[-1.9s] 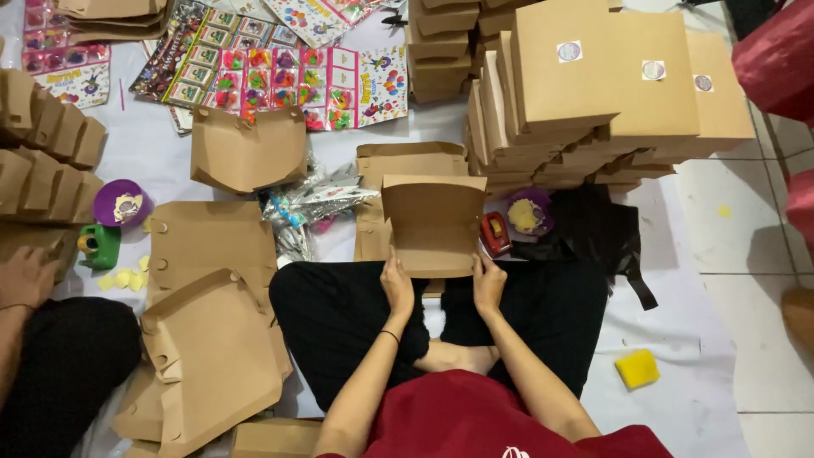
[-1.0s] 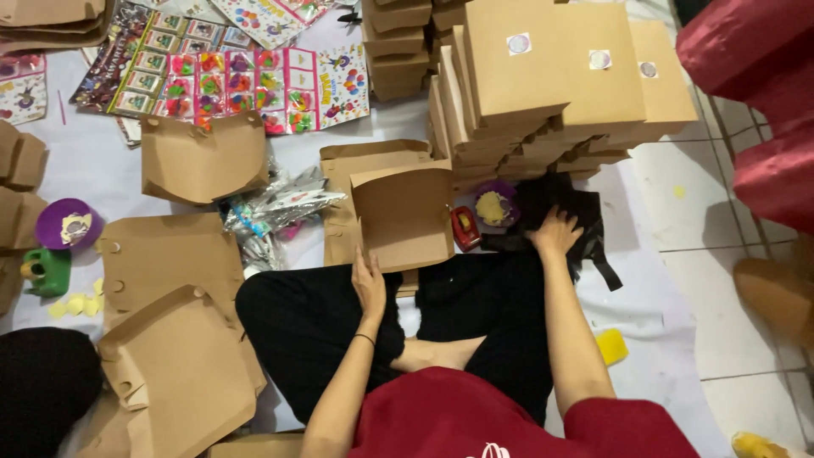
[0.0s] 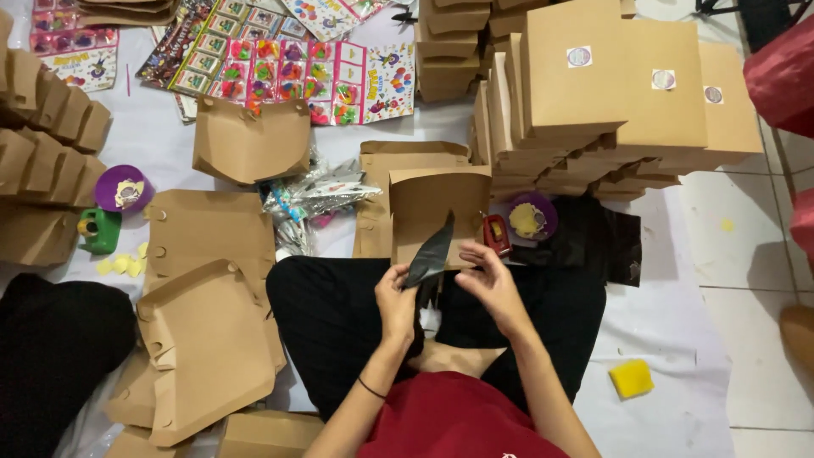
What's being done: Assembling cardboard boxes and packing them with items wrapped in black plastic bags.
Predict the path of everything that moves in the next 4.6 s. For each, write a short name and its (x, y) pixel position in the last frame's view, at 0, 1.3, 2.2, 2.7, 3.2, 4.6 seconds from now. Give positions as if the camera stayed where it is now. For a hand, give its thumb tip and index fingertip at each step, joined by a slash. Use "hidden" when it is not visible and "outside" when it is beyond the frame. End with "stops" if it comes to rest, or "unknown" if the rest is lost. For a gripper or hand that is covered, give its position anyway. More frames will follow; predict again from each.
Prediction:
black plastic bag: (431, 258) (438, 272) (468, 288) (453, 252) (456, 262) (457, 236)
left hand: (422, 277)/(417, 266) (426, 286)/(397, 251) (452, 275)/(442, 264) (454, 266)/(450, 266) (451, 282)/(444, 266) (449, 250)/(451, 249)
right hand: (454, 278)/(463, 244) (474, 280)/(463, 270) (494, 236)/(508, 222) (459, 278)/(461, 271) (488, 245)/(488, 243) (466, 243)/(463, 215)

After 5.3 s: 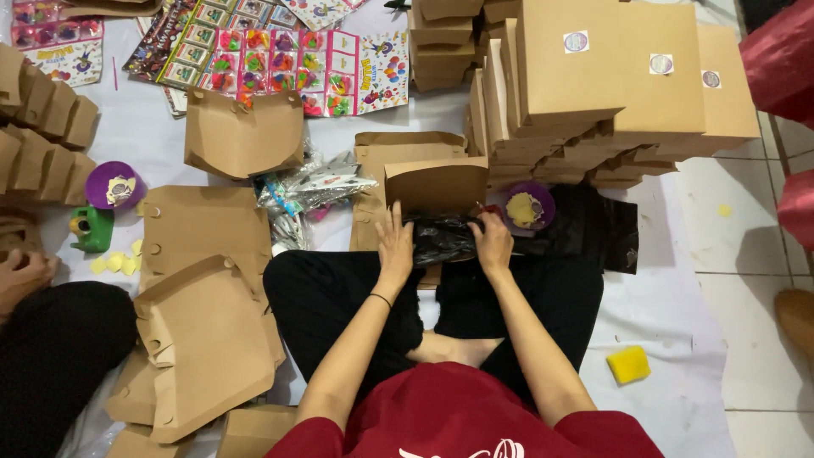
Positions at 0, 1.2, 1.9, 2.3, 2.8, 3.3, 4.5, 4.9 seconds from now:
clear plastic packet with blue header: (322, 190) (322, 190) (317, 204) (364, 216) (449, 206) (451, 213) (511, 211) (447, 225)
left hand: (405, 248)/(410, 231) (417, 234)/(423, 219) (322, 202)/(332, 183) (368, 257)/(363, 232) (427, 199)/(405, 196) (414, 244)/(405, 231) (409, 231)/(405, 224) (398, 231)/(401, 211)
right hand: (470, 225)/(477, 219) (448, 248)/(460, 222) (453, 220)/(430, 233) (395, 212)/(401, 190) (480, 220)/(486, 199) (471, 219)/(474, 199) (517, 236)/(525, 206) (460, 239)/(469, 216)

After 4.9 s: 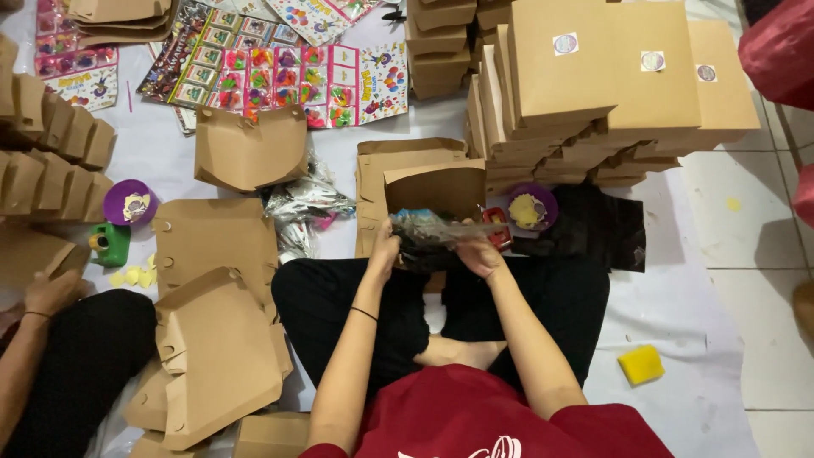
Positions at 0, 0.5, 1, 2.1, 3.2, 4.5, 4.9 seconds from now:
black plastic bag: (430, 252) (430, 255) (432, 229) (435, 236) (431, 231) (436, 235) (449, 234)
left hand: (398, 238)/(401, 218) (383, 249)/(398, 234) (395, 242)/(396, 206) (382, 252)/(394, 231) (456, 232)/(467, 210) (405, 239)/(374, 233) (394, 242)/(404, 234)
right hand: (460, 244)/(467, 220) (464, 251)/(466, 230) (463, 245)/(462, 229) (460, 242)/(473, 219) (468, 235)/(474, 214) (484, 251)/(474, 230) (410, 247)/(402, 222)

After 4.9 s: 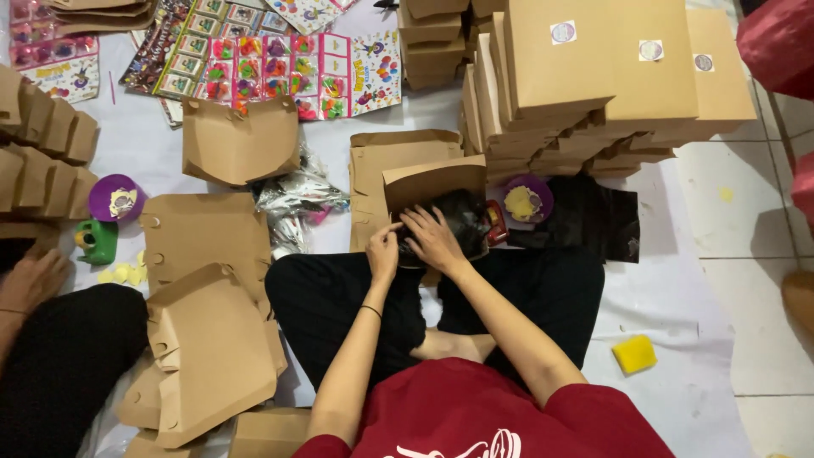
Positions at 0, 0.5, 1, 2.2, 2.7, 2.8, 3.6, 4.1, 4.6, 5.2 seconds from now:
black plastic bag: (448, 225) (447, 217) (440, 213) (443, 215) (429, 223) (424, 223) (427, 224) (434, 219) stops
small white label with round logo: hidden hidden hidden hidden (451, 200) (430, 221) (443, 221) (436, 221) hidden hidden
left hand: (392, 234)/(402, 225) (390, 199)/(391, 192) (416, 231)/(415, 220) (452, 251)/(453, 244) (451, 254)/(457, 241) (449, 254)/(456, 238) (444, 252)/(443, 243) (438, 248)/(439, 241) (435, 221)/(425, 203) (380, 218)/(378, 223)
right hand: (408, 239)/(400, 213) (407, 236)/(407, 212) (443, 235)/(435, 221) (546, 192)/(543, 196) (456, 201)/(453, 197) (437, 219)/(432, 215) (445, 210)/(442, 208) (539, 195)/(537, 193) (457, 237)/(456, 219) (480, 203)/(484, 195)

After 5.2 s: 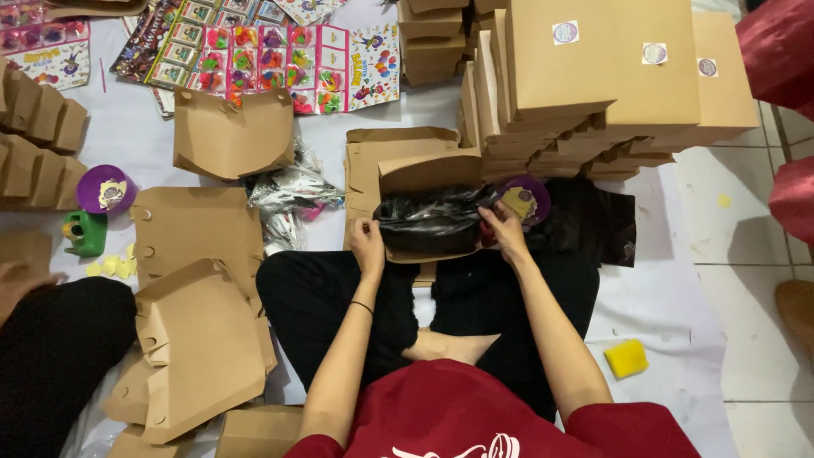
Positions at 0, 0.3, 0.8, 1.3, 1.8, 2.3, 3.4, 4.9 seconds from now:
brown cardboard box with hinged lid and round sticker: (431, 207) (431, 207) (431, 207) (431, 207) (431, 207) (431, 207) (431, 207) (438, 230)
left hand: (376, 220)/(374, 226) (398, 222)/(376, 214) (412, 230)/(413, 226) (416, 249)/(421, 236) (417, 236)/(416, 235) (421, 225)/(414, 217) (421, 223)/(425, 220) (383, 273)/(396, 262)
right hand: (478, 208)/(482, 199) (480, 206)/(484, 201) (473, 202)/(474, 201) (434, 221)/(428, 211) (426, 235)/(418, 229) (431, 242)/(430, 211) (441, 228)/(435, 227) (447, 247)/(439, 228)

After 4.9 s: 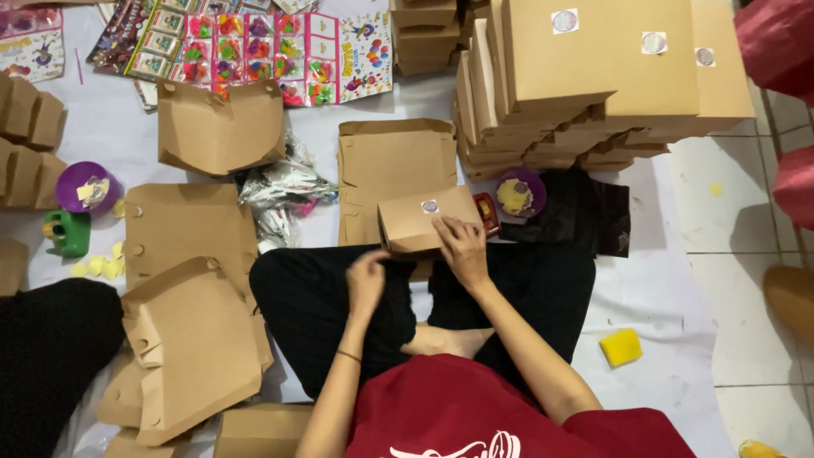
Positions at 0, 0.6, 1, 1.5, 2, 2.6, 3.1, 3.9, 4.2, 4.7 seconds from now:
brown cardboard box with hinged lid and round sticker: (430, 223) (421, 222) (423, 223) (422, 224) (423, 220) (417, 218) (416, 219) (415, 209) stops
left hand: (375, 267)/(388, 256) (384, 231)/(375, 220) (381, 212)/(366, 215) (387, 219)/(372, 214) (382, 220)/(366, 240) (419, 213)/(436, 237) (413, 218)/(432, 240) (417, 220)/(434, 235) (424, 223)/(425, 238) (423, 235)/(379, 237)
right hand: (439, 240)/(431, 220) (427, 209)/(424, 192) (429, 240)/(420, 221) (461, 219)/(476, 211) (465, 214)/(467, 219) (453, 219)/(460, 226) (454, 230)/(458, 237) (450, 226)/(459, 237) (448, 228)/(456, 239) (443, 231)/(467, 218)

